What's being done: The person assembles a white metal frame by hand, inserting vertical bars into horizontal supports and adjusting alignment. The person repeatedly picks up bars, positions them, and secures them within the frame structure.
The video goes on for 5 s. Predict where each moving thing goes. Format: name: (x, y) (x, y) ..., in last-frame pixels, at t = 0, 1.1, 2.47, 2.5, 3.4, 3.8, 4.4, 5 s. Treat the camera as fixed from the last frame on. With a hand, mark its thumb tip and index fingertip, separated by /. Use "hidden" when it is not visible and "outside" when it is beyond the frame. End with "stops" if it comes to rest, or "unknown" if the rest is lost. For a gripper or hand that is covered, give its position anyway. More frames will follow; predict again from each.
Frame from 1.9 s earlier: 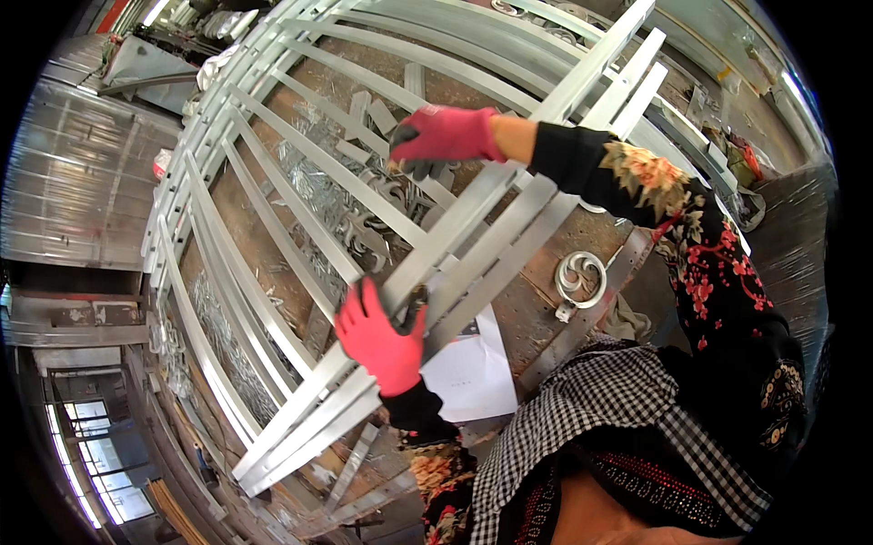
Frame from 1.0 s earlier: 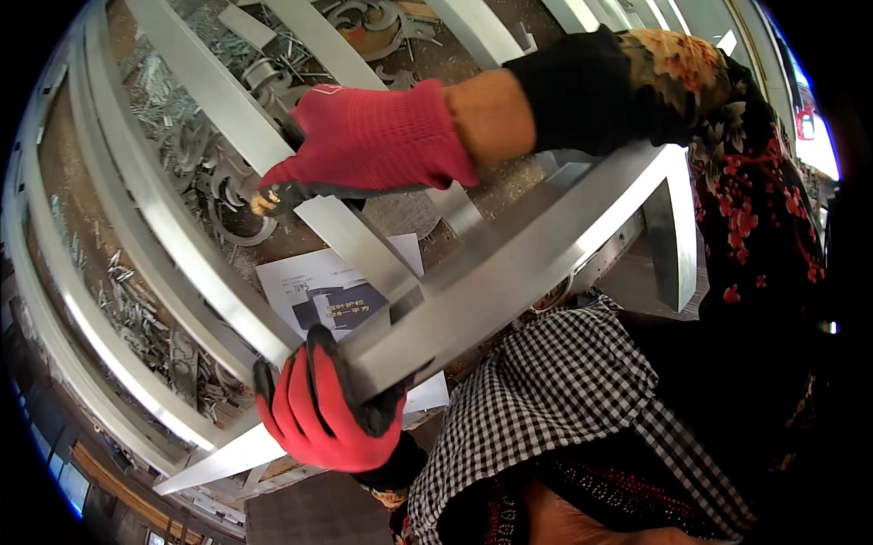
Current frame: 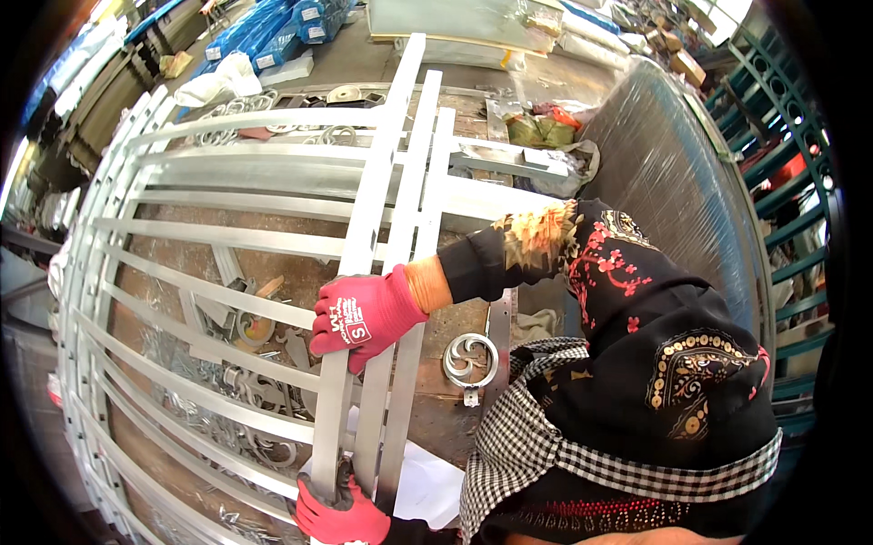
long slotted metal rail: (352, 279) (326, 424) (337, 407) (337, 406) (322, 355) (330, 304) (340, 266) (337, 260)
square metal bar: (205, 289) (205, 289) (222, 383) (222, 382) (214, 396) (198, 367) stops
left hand: (347, 465)/(307, 488) (342, 475)/(302, 484) (349, 435)/(315, 438) (348, 434)/(315, 438) (334, 434)/(304, 435) (329, 458)/(295, 455) (340, 420)/(293, 416) (351, 304)/(303, 292)
right hand: (358, 372)/(324, 348) (346, 391)/(314, 370) (283, 404)/(293, 386) (283, 403)/(293, 386) (273, 398)/(280, 380) (345, 308)/(320, 287) (345, 305)/(326, 288) (311, 191)/(304, 185)

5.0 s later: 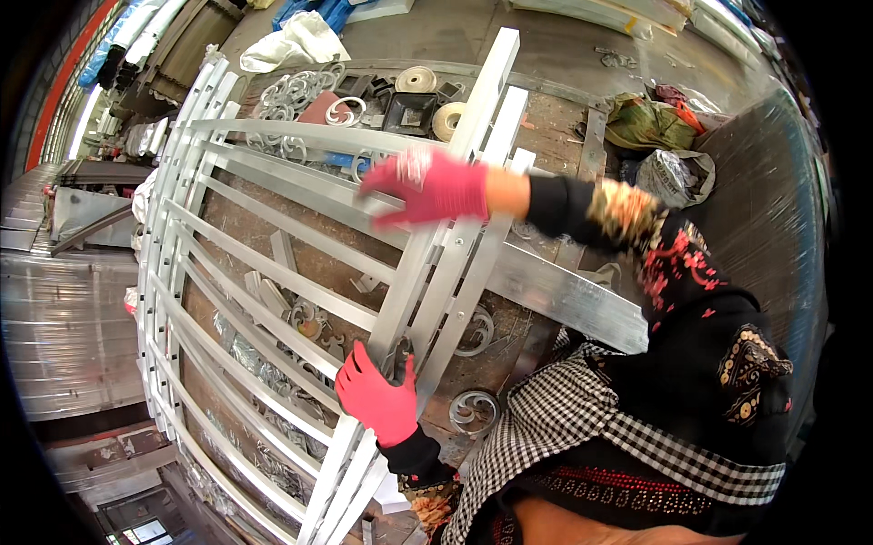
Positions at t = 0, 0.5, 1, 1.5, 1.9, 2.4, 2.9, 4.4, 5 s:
long slotted metal rail: (402, 300) (403, 268) (412, 278) (398, 293) (331, 372) (378, 343) (387, 317) (399, 336) (401, 338)
square metal bar: (266, 267) (266, 267) (266, 267) (266, 267) (266, 267) (284, 281) (288, 255) (339, 306) (341, 304)
square metal bar: (314, 132) (318, 139) (326, 142) (313, 143) (343, 145) stops
left hand: (407, 358)/(358, 341) (434, 255)/(398, 212) (442, 259)/(413, 222) (437, 255)/(407, 218) (378, 331)/(340, 311) (362, 362)/(352, 358) (373, 339)/(364, 342) (384, 361)/(380, 356) (382, 364)/(374, 357)
right hand: (382, 226)/(374, 200) (404, 185)/(415, 160) (395, 177)/(415, 156) (401, 188)/(413, 157) (348, 211)/(355, 183) (314, 316)/(332, 294) (299, 283)/(316, 268) (308, 305)/(331, 305) (310, 306)/(333, 305)

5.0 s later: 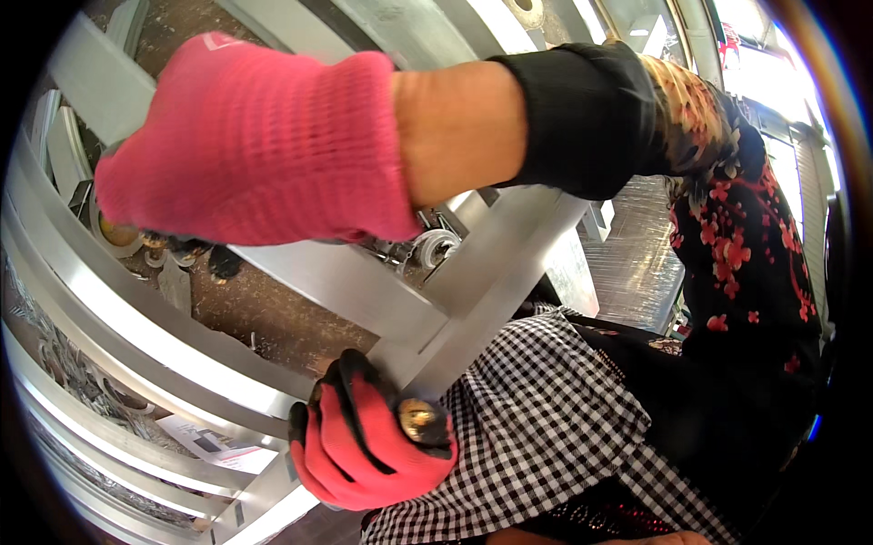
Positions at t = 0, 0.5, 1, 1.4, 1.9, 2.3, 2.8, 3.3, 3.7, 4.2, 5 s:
long slotted metal rail: (450, 327) (439, 331) (427, 363) (296, 271) (273, 227) (284, 302) (312, 243) (308, 248) (295, 257) (300, 235) (288, 266)
square metal bar: (225, 198) (203, 188) (177, 183) (114, 125) (81, 94) (71, 92) (100, 77) (91, 98) (91, 80) (108, 74) (124, 43)
left hand: (418, 410)/(344, 369) (417, 416)/(336, 382) (382, 422)/(304, 382) (314, 330)/(202, 326) (295, 273)/(200, 278) (334, 278)/(236, 291) (343, 265)/(237, 269) (332, 289)/(214, 287) (316, 291)/(202, 287) (312, 285)/(208, 276) (294, 338)/(208, 344)
right hand: (140, 200)/(205, 200) (126, 221)/(186, 217) (101, 247)/(169, 212) (69, 216)/(130, 146) (28, 163)/(93, 107) unknown

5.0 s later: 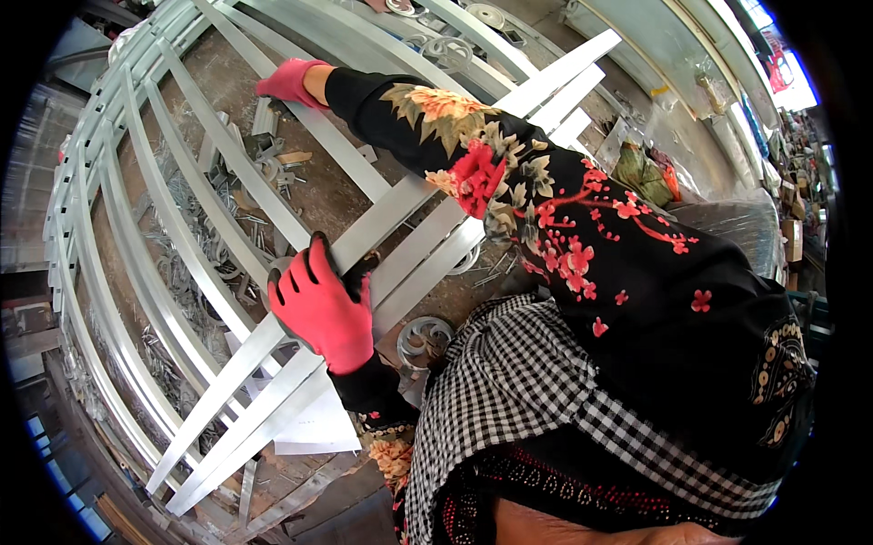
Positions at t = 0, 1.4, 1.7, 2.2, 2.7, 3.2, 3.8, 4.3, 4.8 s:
long slotted metal rail: (375, 225) (249, 349) (221, 337) (284, 253) (337, 247) (322, 251) (322, 252) (347, 263) (406, 200)
square metal bar: (164, 211) (164, 211) (164, 211) (250, 146) (255, 133) (237, 111) (236, 111) (271, 133) (238, 132)
square metal bar: (286, 93) (341, 56) stops
left hand: (357, 280)/(319, 236) (258, 389)/(214, 388) (219, 411)/(183, 414) (233, 357)/(187, 336) (274, 354)/(232, 330) (282, 351)/(234, 328) (286, 348)/(239, 323) (298, 352)/(241, 342) (305, 353)/(241, 345)
right hand: (255, 93)/(284, 89) (251, 88)/(271, 52) (182, 139)/(190, 122) (221, 158)/(245, 143) (226, 157)/(263, 139) (232, 151)/(261, 137) (211, 135)/(238, 122) (204, 136)/(241, 122) (216, 126)/(252, 122)

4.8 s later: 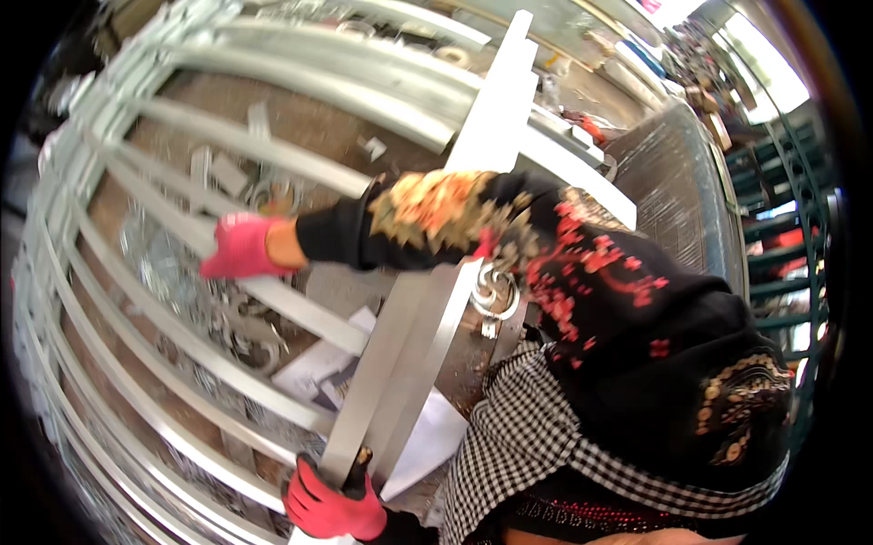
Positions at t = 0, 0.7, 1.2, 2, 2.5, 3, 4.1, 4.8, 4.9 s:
long slotted metal rail: (402, 307) (355, 300) (299, 393) (265, 351) (350, 224) (360, 276) (505, 99) (510, 92) (518, 75)
square metal bar: (211, 248) (183, 254) (183, 254) (183, 254) (183, 254) (183, 254) (185, 202) (341, 1) (341, 1)
left hand: (363, 453)/(304, 462) (309, 460)/(261, 451) (311, 437)/(256, 438) (266, 497)/(222, 502) (349, 341)/(304, 314) (335, 357)/(281, 322) (388, 376)/(313, 377) (303, 373)/(227, 367) (341, 218)/(226, 182)
right hand: (210, 275)/(239, 259) (227, 224)/(248, 225) (208, 252)/(222, 220) (161, 222)/(182, 208) (285, 143)/(302, 144) (263, 243)/(276, 220) (242, 260)/(250, 248) outside/(571, 4) (592, 4)/(588, 10)

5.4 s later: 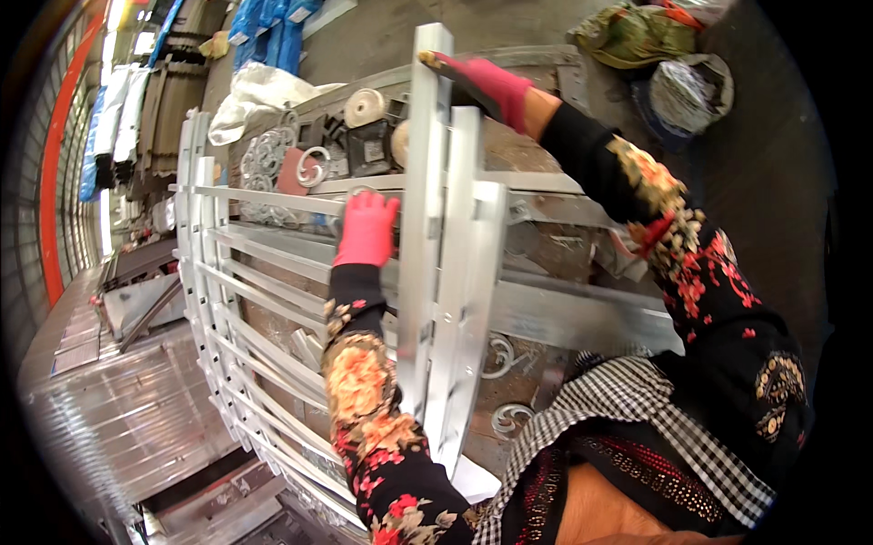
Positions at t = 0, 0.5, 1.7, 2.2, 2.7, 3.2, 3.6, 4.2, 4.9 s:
long slotted metal rail: (416, 300) (427, 287) (455, 318) (490, 352) (486, 404) (505, 405) (483, 445) (387, 440) (428, 385)
square metal bar: (293, 202) (298, 187) (325, 219) (315, 218) (319, 246) (321, 235) stops
left hand: (386, 232)/(391, 202) (384, 200)/(377, 176) (416, 249)/(407, 221) (413, 248)/(411, 226) (411, 292)/(379, 275) (514, 461)/(482, 451) (477, 480)/(459, 475) (389, 465)/(365, 467) (394, 476)/(369, 474)
right hand: (436, 57)/(436, 83) (448, 61)/(440, 87) (439, 76)/(447, 97) (430, 83)/(426, 92) (487, 295)/(416, 283) (508, 280)/(432, 273) (491, 228)/(440, 244) (462, 225)/(419, 206) (322, 425)/(323, 410)

